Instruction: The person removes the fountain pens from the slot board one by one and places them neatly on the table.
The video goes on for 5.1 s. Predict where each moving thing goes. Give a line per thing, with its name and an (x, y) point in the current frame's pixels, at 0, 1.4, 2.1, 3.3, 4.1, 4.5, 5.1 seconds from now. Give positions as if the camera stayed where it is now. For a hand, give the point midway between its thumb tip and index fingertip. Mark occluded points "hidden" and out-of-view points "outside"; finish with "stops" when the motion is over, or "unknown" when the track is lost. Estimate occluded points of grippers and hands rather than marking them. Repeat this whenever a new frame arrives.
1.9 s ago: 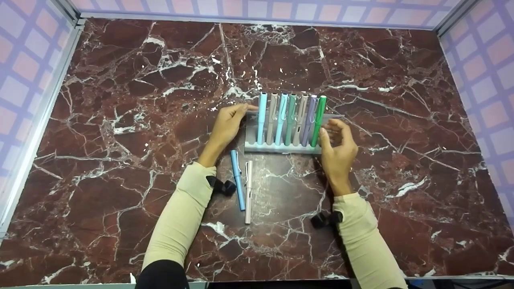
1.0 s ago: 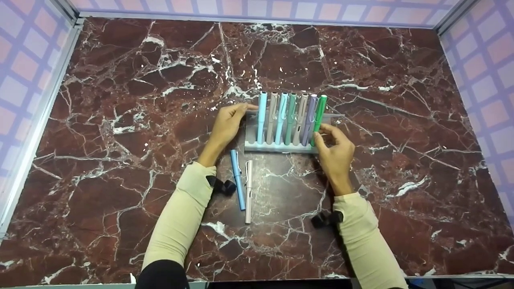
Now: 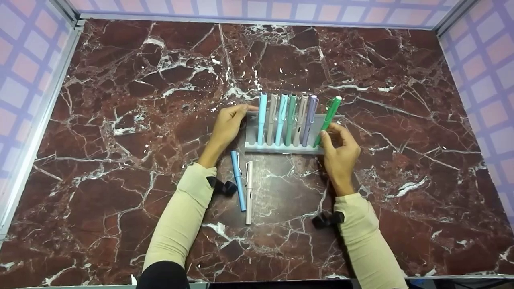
bright green fountain pen: (327, 122) (357, 126) (357, 138) (280, 141) (279, 152) (275, 168) (263, 190)
right hand: (323, 125) (350, 129) (351, 141) (278, 143) (276, 155) (271, 172) (262, 192)

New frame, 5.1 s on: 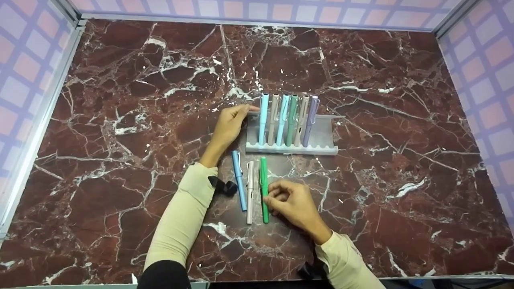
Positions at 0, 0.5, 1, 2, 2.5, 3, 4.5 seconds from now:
right hand: (263, 192) (262, 193) (261, 190) (286, 156) (314, 130) (304, 130) (303, 130)

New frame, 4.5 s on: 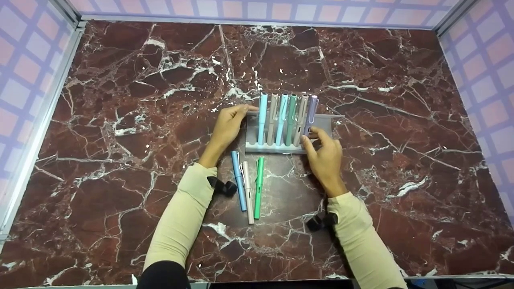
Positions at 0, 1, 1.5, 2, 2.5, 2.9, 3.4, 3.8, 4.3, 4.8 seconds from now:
purple fountain pen: (309, 121) (320, 121) (322, 122) (330, 122) (334, 122) (338, 122) (351, 123) (350, 123) (367, 125) (365, 128)
right hand: (303, 129) (312, 127) (314, 127) (321, 128) (325, 128) (327, 127) (340, 128) (340, 128) (356, 129) (355, 133)

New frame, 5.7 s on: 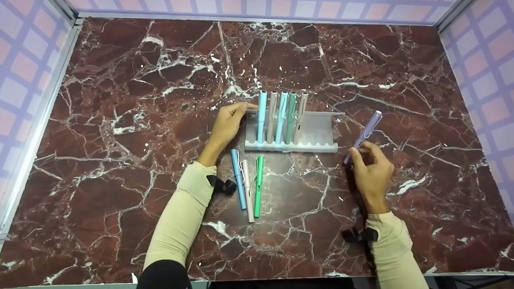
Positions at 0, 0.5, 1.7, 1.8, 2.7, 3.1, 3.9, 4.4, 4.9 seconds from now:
purple fountain pen: (362, 137) (331, 139) (289, 139) (289, 140) (281, 168) (275, 180) (271, 185) (267, 187) (267, 187)
right hand: (351, 143) (323, 145) (284, 145) (284, 146) (274, 176) (270, 186) (270, 189) (270, 187) (275, 169)

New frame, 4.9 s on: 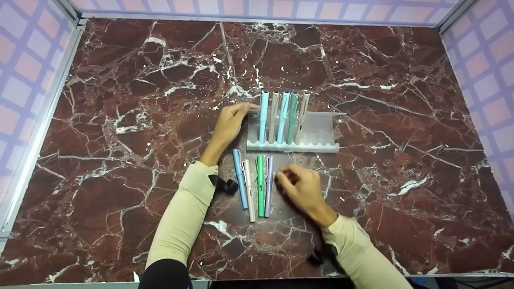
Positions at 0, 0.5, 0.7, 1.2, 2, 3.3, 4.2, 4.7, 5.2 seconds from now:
taupe fountain pen: (302, 119) (302, 119) (302, 119) (302, 119) (309, 120) (326, 122) (351, 121) (360, 122) (360, 128)
right hand: (276, 169) (301, 132) (299, 128) (296, 130) (302, 129) (321, 126) (345, 127) (352, 129) (352, 135)

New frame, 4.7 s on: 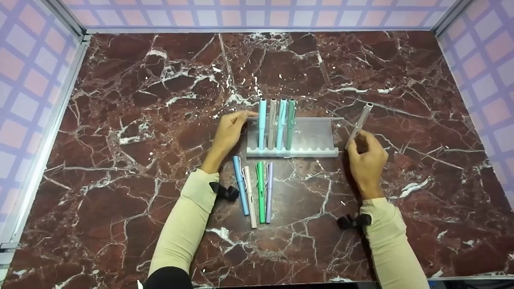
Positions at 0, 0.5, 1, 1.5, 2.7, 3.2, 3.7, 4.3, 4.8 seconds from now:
taupe fountain pen: (358, 126) (358, 132) (361, 143) (356, 142) (284, 144) (285, 150) (286, 160) (285, 177) (286, 185)
right hand: (351, 133) (351, 139) (352, 150) (346, 151) (279, 152) (279, 158) (279, 169) (281, 186) (280, 195)

